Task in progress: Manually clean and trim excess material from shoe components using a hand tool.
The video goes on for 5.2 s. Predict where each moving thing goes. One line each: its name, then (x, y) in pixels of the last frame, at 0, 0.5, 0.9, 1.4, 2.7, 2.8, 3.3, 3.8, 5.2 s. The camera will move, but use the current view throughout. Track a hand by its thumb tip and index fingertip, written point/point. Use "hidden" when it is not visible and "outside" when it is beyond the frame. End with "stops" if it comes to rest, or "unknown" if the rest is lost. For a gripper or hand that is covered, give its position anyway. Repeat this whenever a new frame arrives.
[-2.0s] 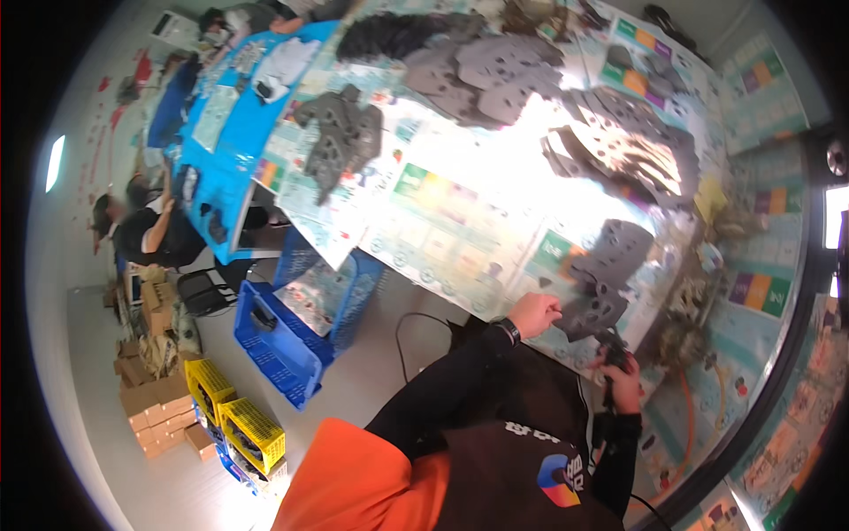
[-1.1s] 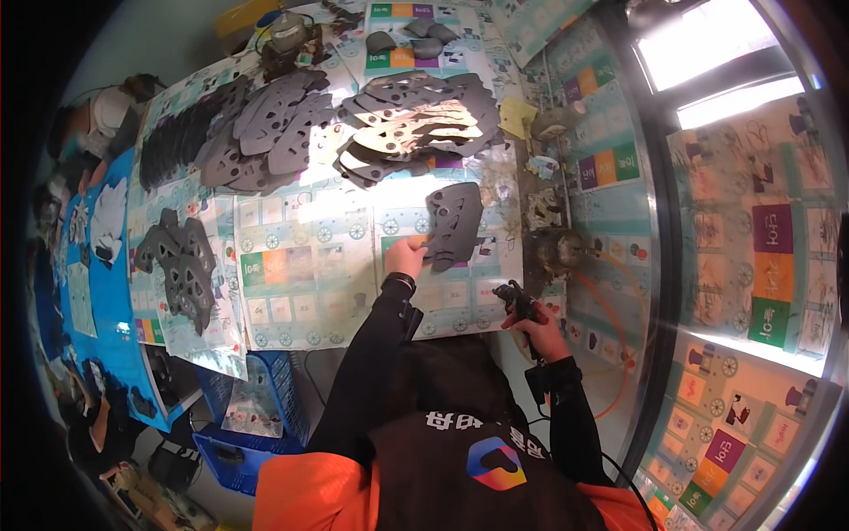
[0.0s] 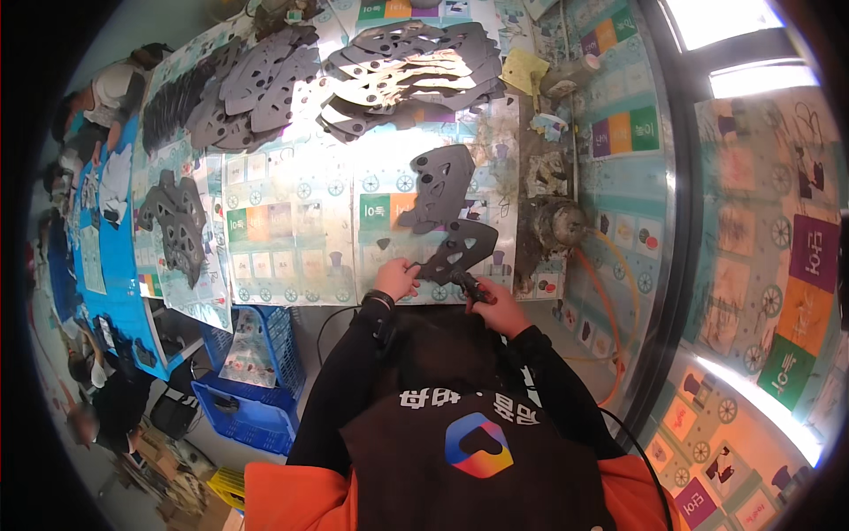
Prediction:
black hand tool with hose: (471, 285) (452, 290) (455, 292) (462, 288) (492, 264) (494, 262) (494, 256) (486, 260) (469, 278)
right hand: (475, 306)/(470, 293) (459, 310)/(460, 301) (458, 310)/(458, 300) (463, 306)/(462, 297) (488, 284)/(487, 273) (490, 281)/(489, 271) (491, 275)/(490, 266) (481, 275)/(480, 266) (466, 294)/(465, 286)

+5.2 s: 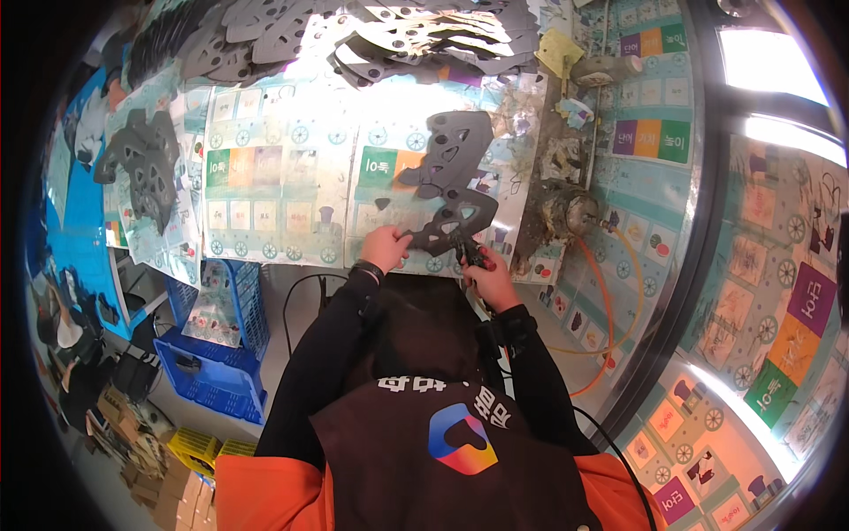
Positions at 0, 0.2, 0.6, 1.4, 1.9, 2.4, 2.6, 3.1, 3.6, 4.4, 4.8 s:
black hand tool with hose: (472, 254) (473, 257) (468, 259) (519, 243) (500, 251) (485, 263) (464, 268) (456, 264) (467, 258) (491, 243) (502, 236)
grey perforated shoe panel: (455, 220) (456, 220) (457, 222) (222, 143) (134, 177) stops
grey perforated shoe panel: (456, 147) (456, 147) (456, 147) (456, 147) (453, 154) (469, 216) (465, 215) stops
left hand: (411, 238)/(403, 246) (411, 238)/(404, 246) (413, 240)/(406, 246) (196, 203)/(200, 210) (414, 187)/(396, 181) (416, 227)/(407, 229) (415, 236)/(405, 241) stops
right hand: (467, 270)/(466, 262) (470, 276)/(469, 267) (464, 275)/(462, 267) (518, 265)/(513, 244) (497, 276)/(494, 258) (486, 286)/(484, 269) (466, 289)/(463, 277) (458, 280)/(458, 272) (467, 277)/(465, 269) (487, 264)/(487, 255) (495, 257)/(495, 249)

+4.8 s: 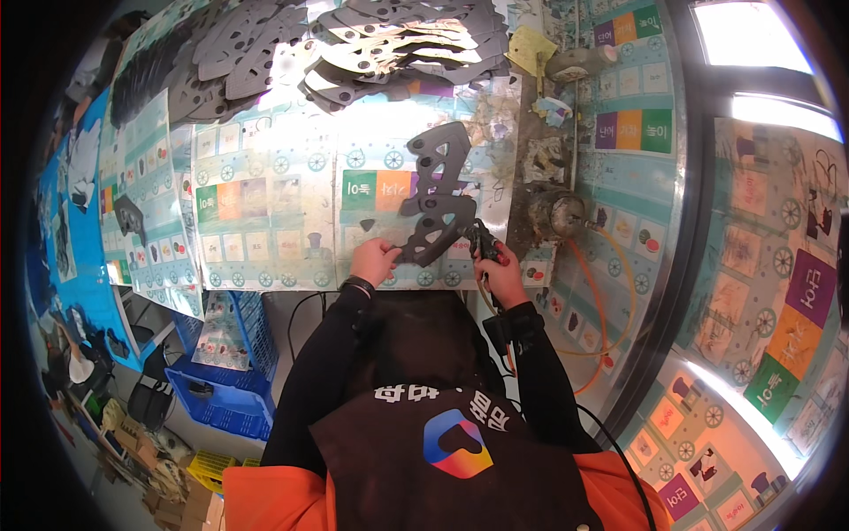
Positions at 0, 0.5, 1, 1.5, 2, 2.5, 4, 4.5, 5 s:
black hand tool with hose: (484, 242) (487, 236) (477, 240) (474, 249) (462, 256) (460, 263) (480, 243) (491, 265) (447, 271)
grey perforated shoe panel: (439, 227) (438, 228) (438, 227) (438, 229) (437, 228) (438, 228) (143, 202) stops
grey perforated shoe panel: (439, 157) (439, 157) (439, 157) (439, 157) (439, 157) (439, 157) (439, 157) (438, 191) (435, 227)
left hand: (400, 251)/(392, 255) (399, 252)/(390, 257) (400, 251)/(392, 256) (400, 251)/(391, 256) (398, 251)/(391, 257) (397, 252)/(390, 258) (274, 210)/(271, 209) (404, 217)/(401, 213) (396, 250)/(393, 253)
right hand: (479, 263)/(479, 256) (482, 255)/(481, 247) (470, 254)/(469, 245) (471, 268)/(470, 260) (458, 272)/(456, 262) (456, 281)/(453, 269) (476, 270)/(469, 250) (489, 291)/(484, 273) (448, 290)/(444, 278)

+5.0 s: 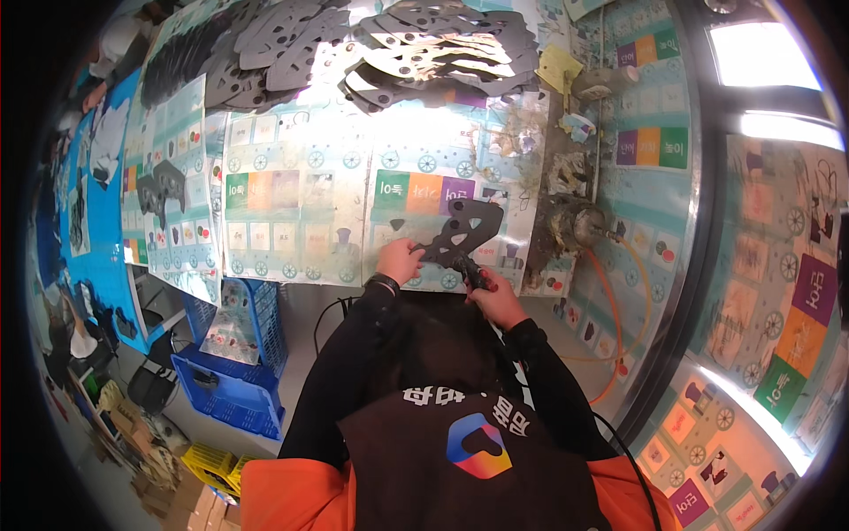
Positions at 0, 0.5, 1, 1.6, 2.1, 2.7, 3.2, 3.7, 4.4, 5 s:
black hand tool with hose: (472, 273) (466, 273) (478, 268) (495, 257) (506, 248) (511, 238) (503, 242) (501, 252) (486, 259) (483, 265)
right hand: (473, 293)/(469, 281) (466, 292)/(465, 283) (476, 287)/(475, 280) (490, 276)/(491, 269) (500, 269)/(500, 261) (505, 258)/(505, 250) (496, 254)/(496, 248) (495, 267)/(494, 260) (482, 277)/(480, 267) (482, 283)/(480, 275)

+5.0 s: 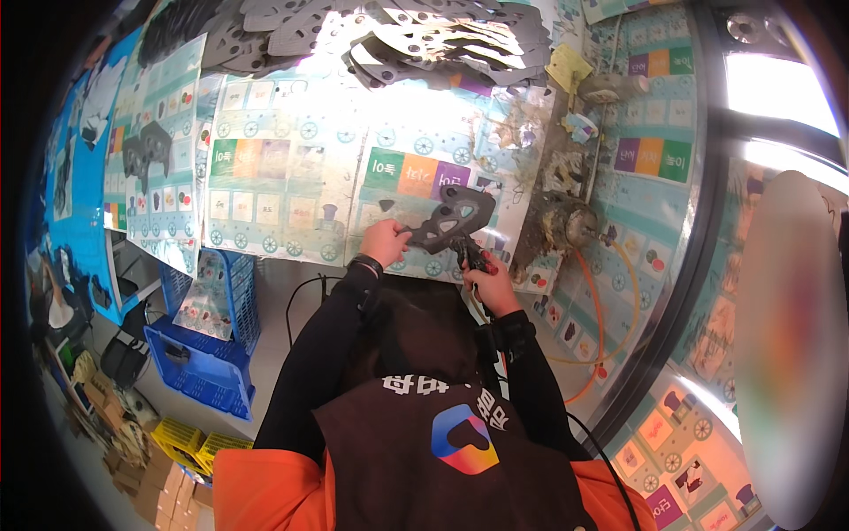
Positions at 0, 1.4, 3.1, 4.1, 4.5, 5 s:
black hand tool with hose: (471, 255) (499, 240) (505, 248) (508, 218) hidden hidden
right hand: (468, 273)/(466, 265) (491, 264)/(486, 244) (459, 192)/(458, 168) (429, 156)/(429, 150) (439, 161)/(438, 152) (438, 187)/(439, 173)

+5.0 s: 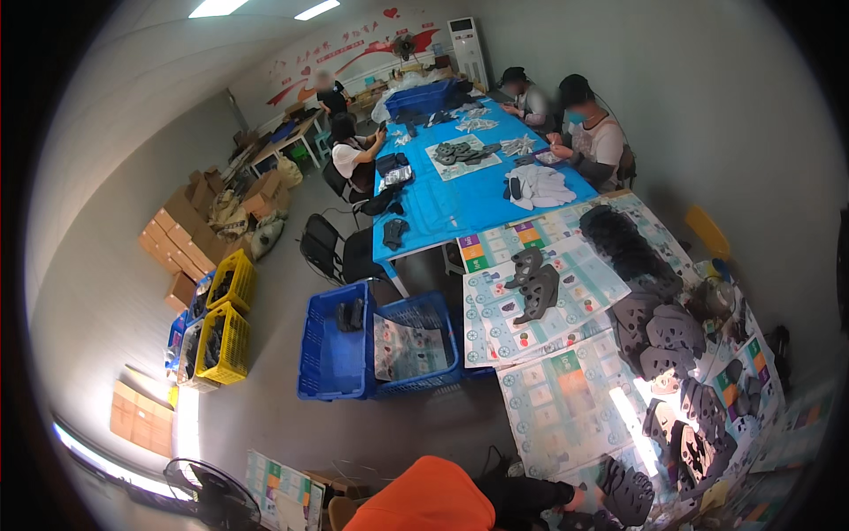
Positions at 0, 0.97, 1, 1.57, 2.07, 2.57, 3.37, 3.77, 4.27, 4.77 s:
left hand: (589, 513)/(597, 511) (575, 507)/(588, 492) (582, 506)/(599, 486) (502, 481)/(450, 490) (427, 430)/(426, 435) (424, 423)/(477, 490) (569, 502)/(572, 485) (556, 516)/(545, 511) (563, 507)/(558, 503) (565, 506)/(560, 502)
right hand: (613, 506)/(619, 500) outside outside outside outside unknown

